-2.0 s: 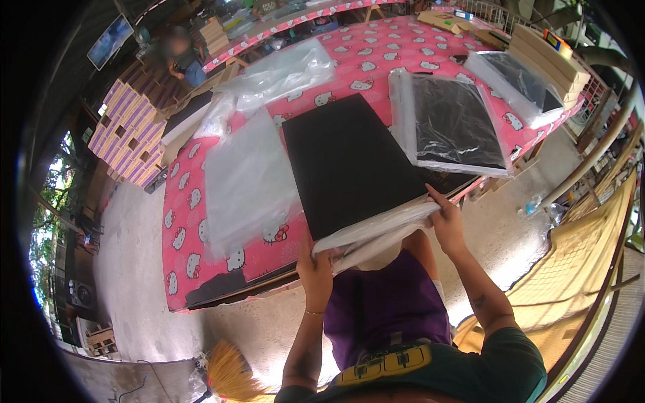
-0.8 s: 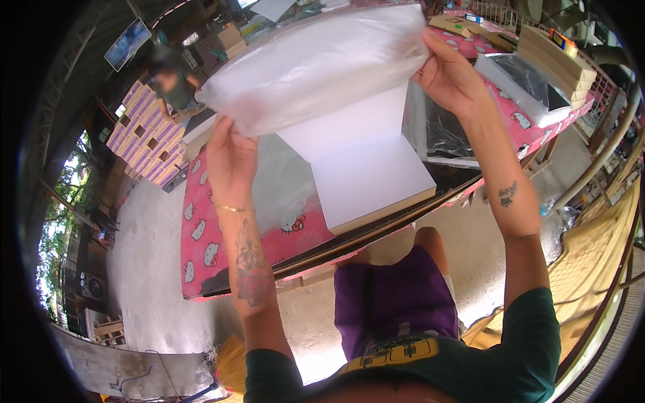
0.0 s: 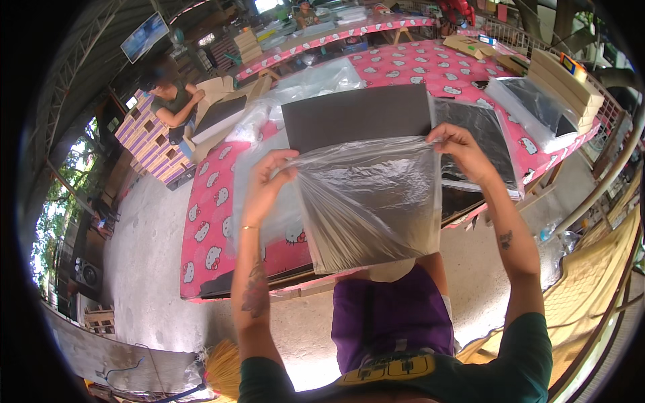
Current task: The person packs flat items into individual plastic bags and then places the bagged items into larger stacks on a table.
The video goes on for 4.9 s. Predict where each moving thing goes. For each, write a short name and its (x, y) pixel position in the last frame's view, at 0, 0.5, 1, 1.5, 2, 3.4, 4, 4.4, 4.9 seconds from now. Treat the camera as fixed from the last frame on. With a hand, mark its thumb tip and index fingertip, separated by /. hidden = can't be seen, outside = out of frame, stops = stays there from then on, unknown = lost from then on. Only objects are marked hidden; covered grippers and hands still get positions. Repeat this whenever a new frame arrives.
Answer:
black and white board: (365, 171) (356, 190) (361, 214) (399, 241) (400, 253) (475, 142) (469, 144) stops
clear plastic bag: (371, 204) (357, 212) (362, 233) (399, 247) (400, 258) (475, 142) (469, 144) stops
clear plastic bag: (274, 196) (274, 196) (274, 196) (274, 196) (274, 196) (281, 182) (277, 188) (279, 187) (306, 215)
left hand: (291, 173)/(296, 157) (266, 185)/(267, 176) (258, 197)/(261, 190) (352, 245)/(356, 199) (385, 254)/(389, 245) (281, 227)/(284, 217) (279, 216)/(278, 215) (282, 215)/(282, 213) (351, 243)/(349, 234)
right hand: (437, 146)/(428, 138) (449, 162)/(434, 106) (451, 184)/(432, 148) (455, 209)/(439, 195) (419, 245)/(404, 224) (464, 182)/(461, 172) (416, 217)/(410, 210) (368, 259)/(357, 251) (360, 237)/(350, 230)

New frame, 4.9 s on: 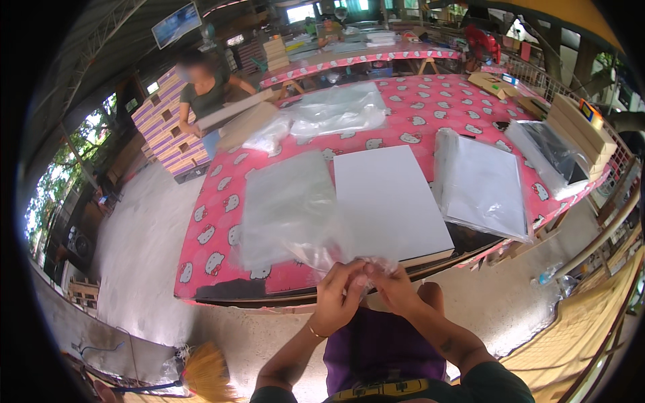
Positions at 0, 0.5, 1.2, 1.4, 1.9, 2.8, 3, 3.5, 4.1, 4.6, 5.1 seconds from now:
black and white board: (389, 201) (389, 201) (389, 201) (389, 201) (389, 201) (389, 201) (389, 201) (389, 201) (388, 206) (389, 209) (395, 237)
clear plastic bag: (321, 240) (348, 250) (354, 279) (370, 283) (369, 274) (405, 290) (364, 292) (367, 290) (397, 274) (398, 276) (399, 279)
left hand: (363, 274)/(362, 265) (326, 253)/(327, 255) (364, 296)/(373, 263) (360, 322)/(380, 311) (305, 270)/(293, 273) (338, 312)/(343, 311) (300, 284)/(311, 282) (285, 270)/(293, 270) (346, 275)/(344, 262) (343, 277)/(341, 261) (299, 277)/(303, 249)
right hand: (371, 269)/(362, 260) (394, 275)/(387, 253) (387, 332)/(379, 326) (409, 276)/(401, 264) (442, 270)/(446, 263) (463, 258)/(451, 248) (421, 311)/(410, 306) (456, 306)/(441, 304) (453, 261)/(455, 238) (458, 257)/(457, 241) (497, 247)/(488, 227)

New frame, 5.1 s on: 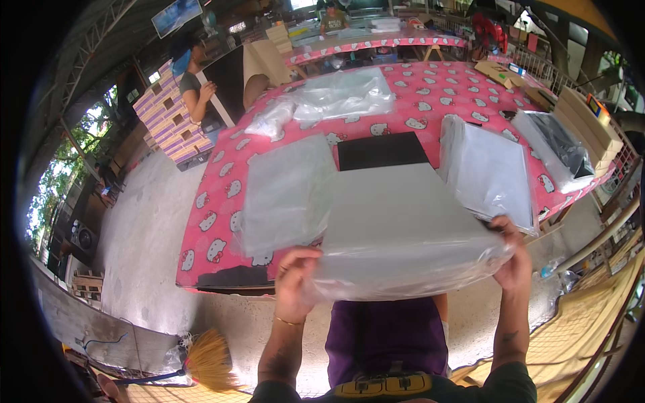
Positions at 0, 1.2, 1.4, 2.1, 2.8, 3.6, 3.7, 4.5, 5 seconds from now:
black and white board: (401, 224) (395, 162) (397, 170) (384, 157) (382, 214) (409, 266) (411, 265) (424, 286) (409, 294)
clear plastic bag: (405, 267) (402, 192) (403, 210) (395, 212) (381, 246) (407, 269) (410, 269) (426, 285) (410, 293)
left hand: (302, 264)/(307, 235) (302, 145)/(307, 123) (304, 160)/(310, 140) (310, 172)/(313, 167) (304, 200)/(309, 193) (332, 223)/(334, 201) (346, 231)/(347, 201) (399, 281)/(397, 270) (382, 268)/(380, 262)
right hand: (504, 238)/(495, 217) (484, 143)/(471, 119) (476, 161)/(463, 136) (467, 177)/(466, 165) (471, 203)/(472, 184) (462, 231)/(450, 210) (463, 231)/(450, 211) (466, 254)/(463, 226) (446, 279)/(441, 253)

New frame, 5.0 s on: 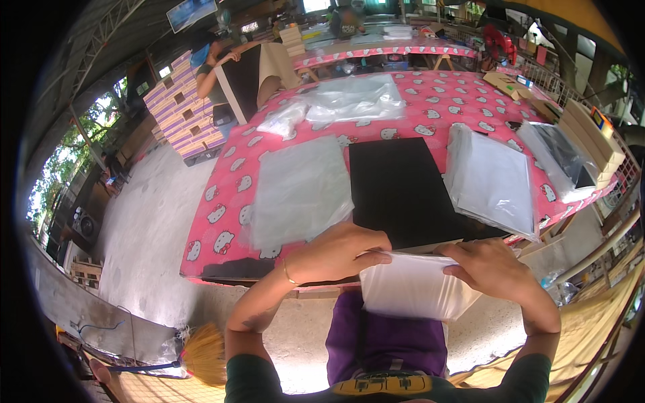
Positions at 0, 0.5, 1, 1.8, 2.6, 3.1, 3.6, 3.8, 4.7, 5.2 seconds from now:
black and white board: (415, 284) (399, 288) (448, 198) (536, 118) (528, 121) (502, 165) (498, 177) stops
clear plastic bag: (415, 286) (399, 289) (448, 198) (536, 118) (528, 121) (502, 165) (498, 177) stops
clear plastic bag: (301, 190) (301, 190) (301, 190) (301, 190) (301, 190) (301, 190) (301, 190) (304, 192) (339, 224) (356, 226)
left hand: (389, 261)/(387, 255) (382, 258)/(386, 251) (308, 231)/(304, 218) (308, 238)/(302, 225) (307, 238)/(303, 225) (307, 238)/(303, 225) (308, 238)/(303, 226) (306, 235)/(303, 226) (374, 254)/(371, 246) (366, 246)/(364, 247)
right hand: (449, 275)/(445, 250) (433, 281)/(430, 265) (542, 178)/(545, 156) (579, 147)/(584, 145) (545, 156)/(541, 138) (504, 194)/(495, 177) (490, 219)/(492, 203) (490, 224)/(492, 210) (378, 255)/(368, 251) (397, 262)/(398, 244)

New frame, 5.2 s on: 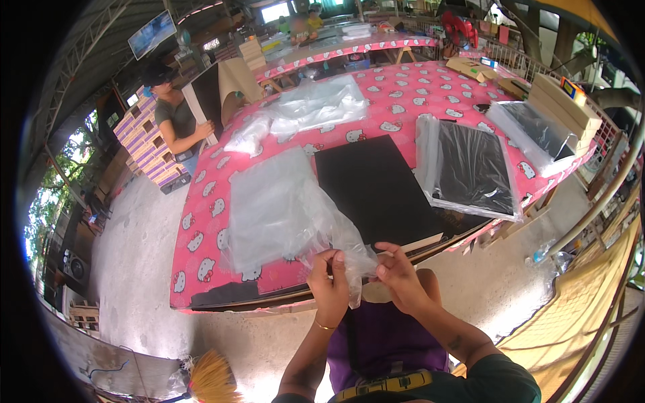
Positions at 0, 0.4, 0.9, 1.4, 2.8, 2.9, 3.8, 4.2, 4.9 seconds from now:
clear plastic bag: (331, 237) (351, 256) (376, 259) (367, 248) (375, 252) (363, 274) (413, 306) (397, 294) (405, 280)
left hand: (343, 256)/(341, 257) (318, 252)/(318, 254) (319, 255)/(318, 256) (370, 290)/(377, 252) (307, 263)/(299, 262) (294, 282)/(293, 288) (349, 337)/(361, 326) (327, 291)/(341, 282) (353, 308)/(364, 293)
right hand: (377, 268)/(376, 248) (409, 252)/(399, 234) (429, 235)/(422, 231) (394, 308)/(379, 308) (443, 249)/(451, 238) (436, 260)/(442, 248) (476, 247)/(458, 251) (469, 257)/(453, 249) (476, 246)/(453, 245)

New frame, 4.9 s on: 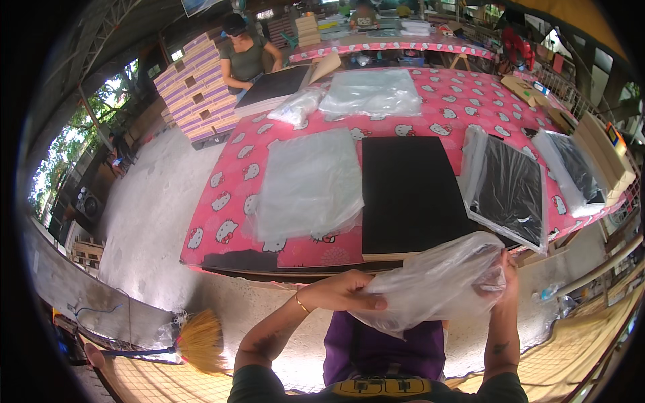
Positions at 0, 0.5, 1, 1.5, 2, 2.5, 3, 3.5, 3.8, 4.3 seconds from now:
black and white board: (412, 192) (412, 192) (412, 192) (412, 192) (413, 195) (420, 201) (442, 232) (421, 113) (416, 131) (413, 235)
clear plastic bag: (431, 285) (438, 281) (438, 294) (414, 270) (417, 264) (417, 268) (437, 251) (422, 104) (414, 124) (411, 247)
left hand: (375, 302)/(388, 289) (365, 298)/(380, 285) (371, 327)/(382, 309) (342, 256)/(344, 250) (367, 254)/(360, 232) (358, 262)/(359, 249) (302, 248)/(308, 216) (332, 152)/(337, 142) (342, 187)/(344, 186) (346, 180)/(351, 175)
right hand: (506, 267)/(484, 261) (502, 281)/(497, 264) (516, 281)/(496, 273) (491, 291)/(486, 280) (473, 263)/(475, 235) (475, 256)/(476, 242) (542, 268)/(531, 214) (502, 159)/(497, 152) (472, 189)/(469, 187) (474, 199)/(478, 173)

